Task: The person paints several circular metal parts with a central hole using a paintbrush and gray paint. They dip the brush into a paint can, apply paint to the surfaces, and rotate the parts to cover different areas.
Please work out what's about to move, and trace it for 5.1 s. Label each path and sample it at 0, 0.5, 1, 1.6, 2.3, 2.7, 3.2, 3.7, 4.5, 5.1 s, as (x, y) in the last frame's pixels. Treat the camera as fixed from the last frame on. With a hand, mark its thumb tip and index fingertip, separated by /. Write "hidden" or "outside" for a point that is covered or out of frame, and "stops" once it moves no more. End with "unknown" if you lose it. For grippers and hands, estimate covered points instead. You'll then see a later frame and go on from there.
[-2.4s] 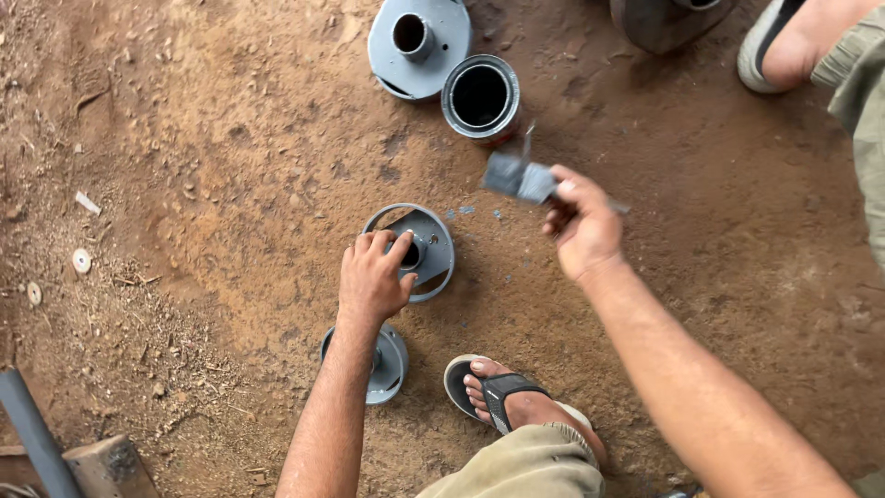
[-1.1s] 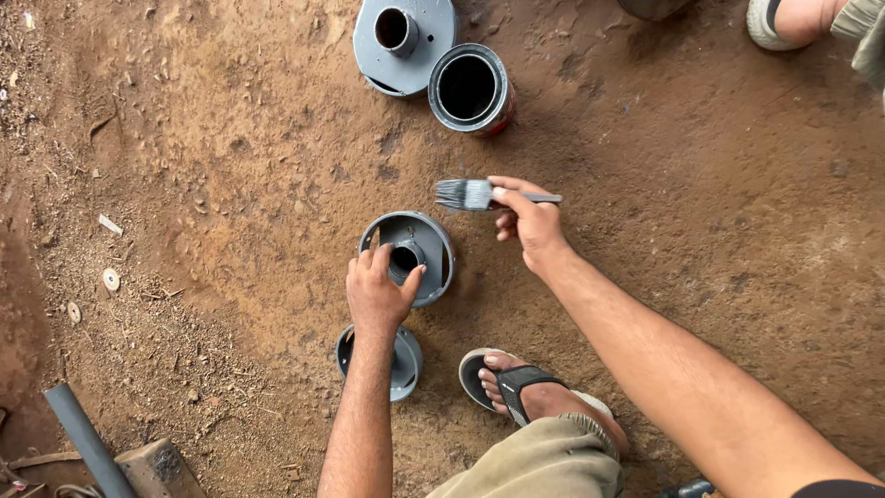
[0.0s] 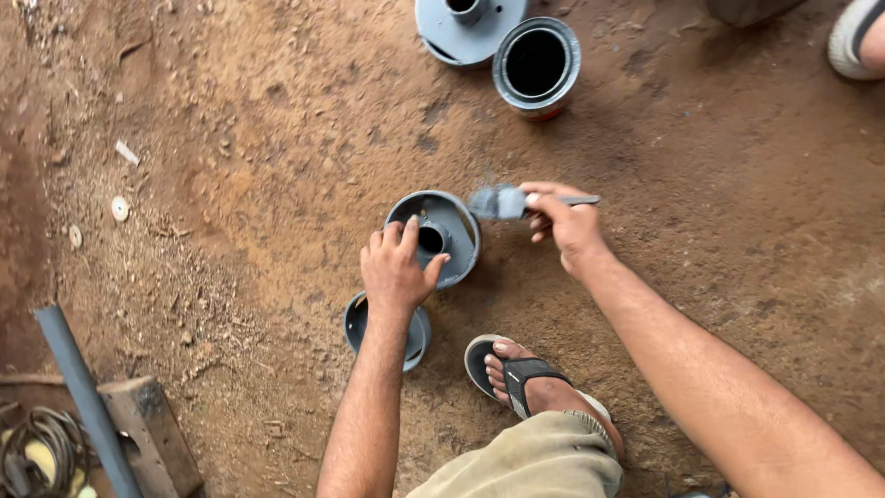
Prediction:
paintbrush with gray paint: (519, 203) (527, 208) (533, 195) (503, 220) (494, 216) (501, 223) (495, 225) (494, 222) (518, 240) (486, 203)
left hand: (443, 258)/(413, 218) (442, 262)/(429, 231) (450, 267)/(412, 247) (439, 268)/(419, 246) (432, 268)/(412, 233) (442, 260)/(413, 248) (439, 271)/(415, 242) (439, 247)/(408, 239) (441, 251)/(415, 216) (446, 251)/(416, 218)
right hand: (531, 201)/(523, 190) (538, 208)/(529, 198) (541, 203)/(533, 190) (515, 214)/(506, 206) (512, 201)/(502, 193) (518, 213)/(509, 205) (510, 206)/(501, 200) (512, 207)/(502, 197) (533, 239)/(525, 228) (503, 188)/(496, 181)

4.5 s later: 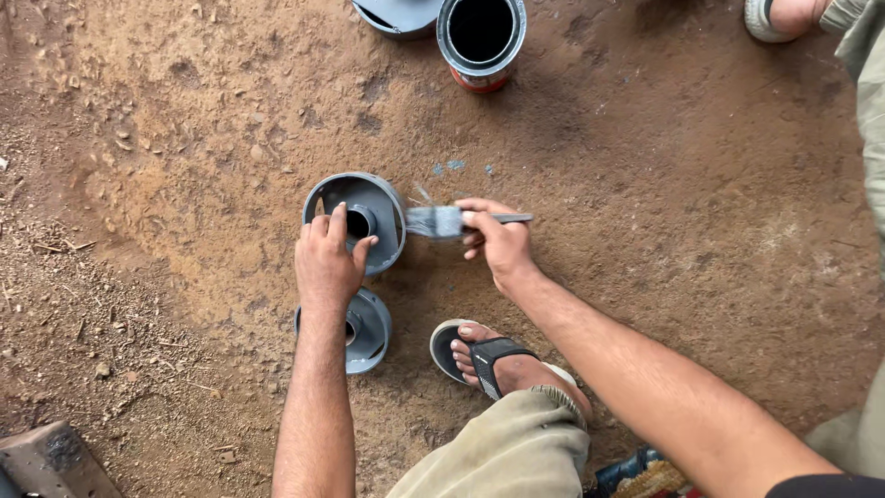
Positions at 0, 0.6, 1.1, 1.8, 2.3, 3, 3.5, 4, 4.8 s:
paintbrush with gray paint: (455, 221) (417, 186) (437, 189) (452, 170) (417, 181) (437, 177) (438, 156) (446, 191) (405, 190)
right hand: (470, 219)/(460, 208) (433, 169)/(425, 162) (445, 192)/(437, 181) (456, 178)/(448, 165) (422, 181)/(413, 172) (441, 180)/(433, 171) (448, 158)/(440, 149) (456, 193)/(445, 186) (410, 188)/(402, 181)

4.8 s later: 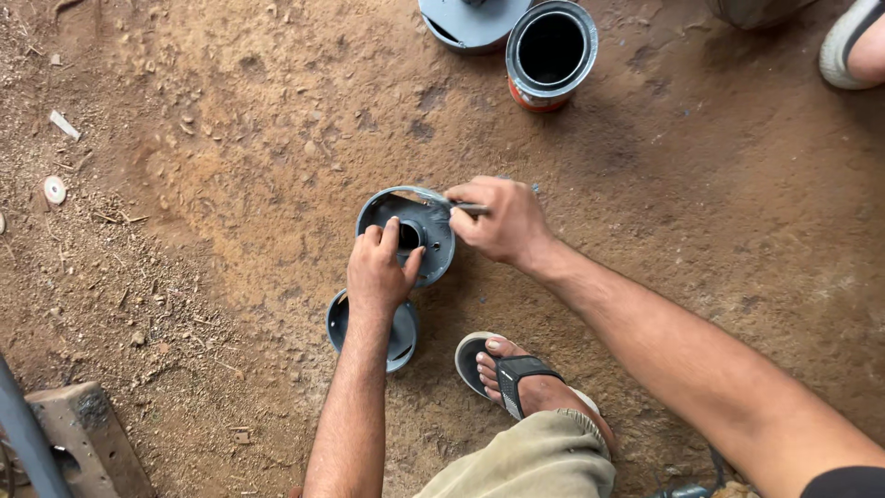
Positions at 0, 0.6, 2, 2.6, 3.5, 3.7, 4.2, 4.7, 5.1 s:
paintbrush with gray paint: (454, 206) (487, 229) (502, 218) (494, 233) (505, 216) (496, 179) (528, 184) (498, 166) (501, 239)
gray painted circular metal part: (405, 237) (405, 237) (403, 237) (412, 241) (403, 244) (396, 227) (399, 202) (406, 225) (408, 228)
left hand: (418, 253)/(393, 220) (419, 252)/(391, 221) (423, 243)/(387, 234) (430, 232)/(393, 254) (423, 243)/(389, 242) (416, 226)/(380, 235) (419, 201)/(385, 213) (427, 219)/(389, 234) (428, 222)/(391, 241)
right hand: (459, 205)/(452, 197) (501, 224)/(490, 215) (508, 223)/(498, 212) (512, 230)/(500, 218) (514, 217)/(504, 204) (504, 185)/(492, 175) (541, 179)/(527, 171) (507, 168)/(499, 158) (516, 229)/(504, 224)

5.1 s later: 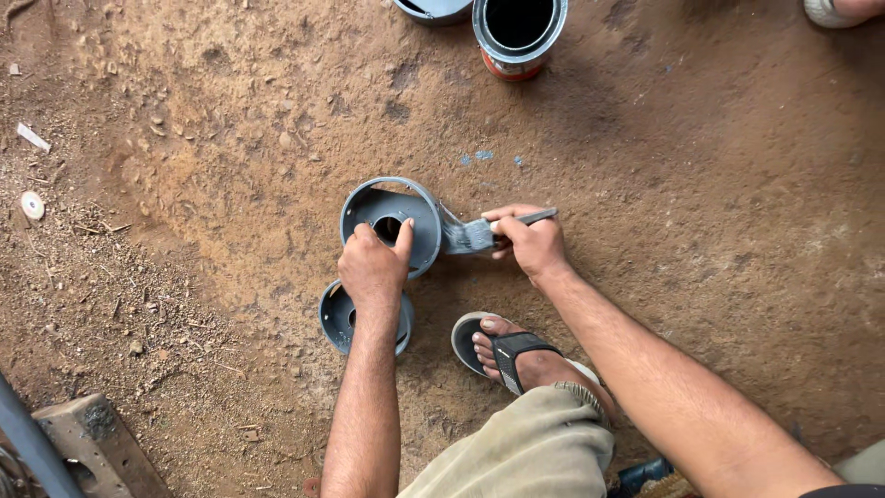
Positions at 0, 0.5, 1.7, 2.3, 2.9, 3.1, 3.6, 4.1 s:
paintbrush with gray paint: (485, 232) (460, 158) (474, 223) (507, 210) (461, 193) (465, 198) (417, 173) (465, 222)
left hand: (410, 222)/(374, 245) (411, 227)/(373, 259) (413, 240)/(377, 224) (410, 232)/(376, 233) stops
right hand: (499, 221)/(487, 217) (471, 158)/(462, 150) (493, 215)/(484, 202) (511, 194)/(498, 191) (464, 189)/(455, 183) (468, 200)/(458, 193) (419, 152)/(411, 153) (478, 212)/(467, 204)

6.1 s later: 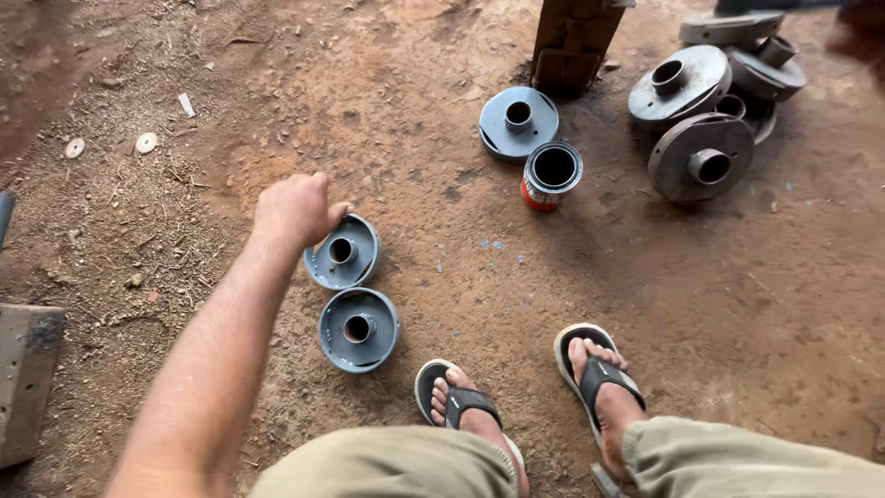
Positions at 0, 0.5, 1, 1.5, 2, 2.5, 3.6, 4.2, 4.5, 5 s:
paintbrush with gray paint: hidden (573, 169) (581, 184) (807, 269) (813, 286) outside (873, 242) (611, 237) (609, 230) (598, 232)
open red and white paint can: (550, 176) (550, 176) (569, 203) (782, 276) (763, 291) stops
rusty circular metal part: (701, 159) (701, 159) (701, 159) (701, 159) (701, 159) (722, 167) (585, 233) (569, 242) stops
left hand: (349, 215)/(318, 200) (523, 234)/(487, 173) (596, 230)/(551, 177) (779, 300)/(754, 233) (677, 224)/(671, 193) (695, 181)/(679, 165) (557, 250)/(531, 247) (527, 241)/(516, 252) (528, 245)/(517, 256) (529, 253)/(518, 266)

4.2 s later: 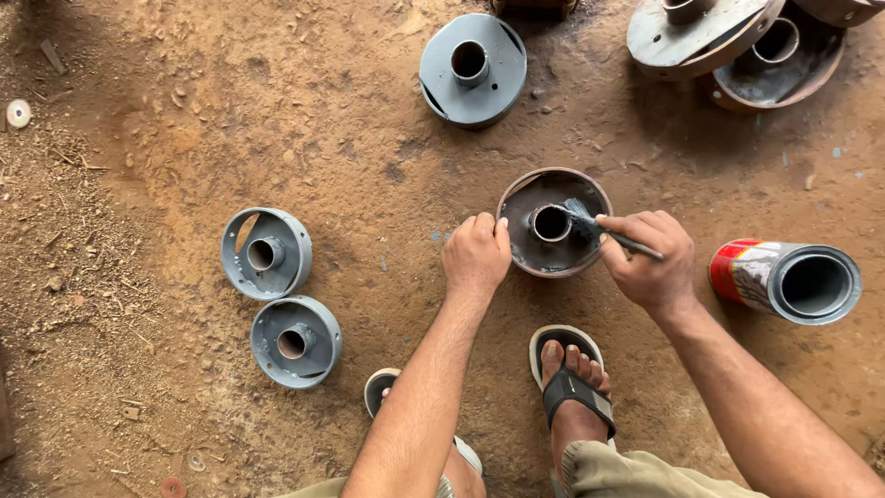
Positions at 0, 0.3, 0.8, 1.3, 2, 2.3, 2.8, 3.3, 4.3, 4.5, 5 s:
paintbrush with gray paint: (599, 228) (598, 218) (582, 223) (562, 205) (573, 209) (570, 210) (585, 208) (555, 174) (591, 247) (581, 249) (563, 234)
rusty circular metal part: (553, 223) (554, 221) (549, 220) (542, 222) (548, 223) (548, 225) (548, 226) (543, 228) (540, 236) stops
left hand: (503, 221)/(490, 233) (504, 225)/(492, 237) (505, 235)/(493, 250) (495, 221)/(482, 229) (503, 245)/(493, 258) (503, 246)/(489, 266) (501, 226)/(488, 237) (497, 248)/(488, 264) (494, 258)/(485, 272) (502, 272)/(495, 285) (493, 230)/(480, 241)
right hand: (610, 232)/(608, 217) (602, 226)/(600, 210) (583, 237)/(572, 215) (567, 229)/(554, 203) (575, 229)/(569, 206) (577, 232)/(568, 207) (586, 227)/(582, 204) (554, 194)/(544, 180) (585, 256)/(590, 236) (580, 256)/(586, 235) (570, 255)/(564, 229)

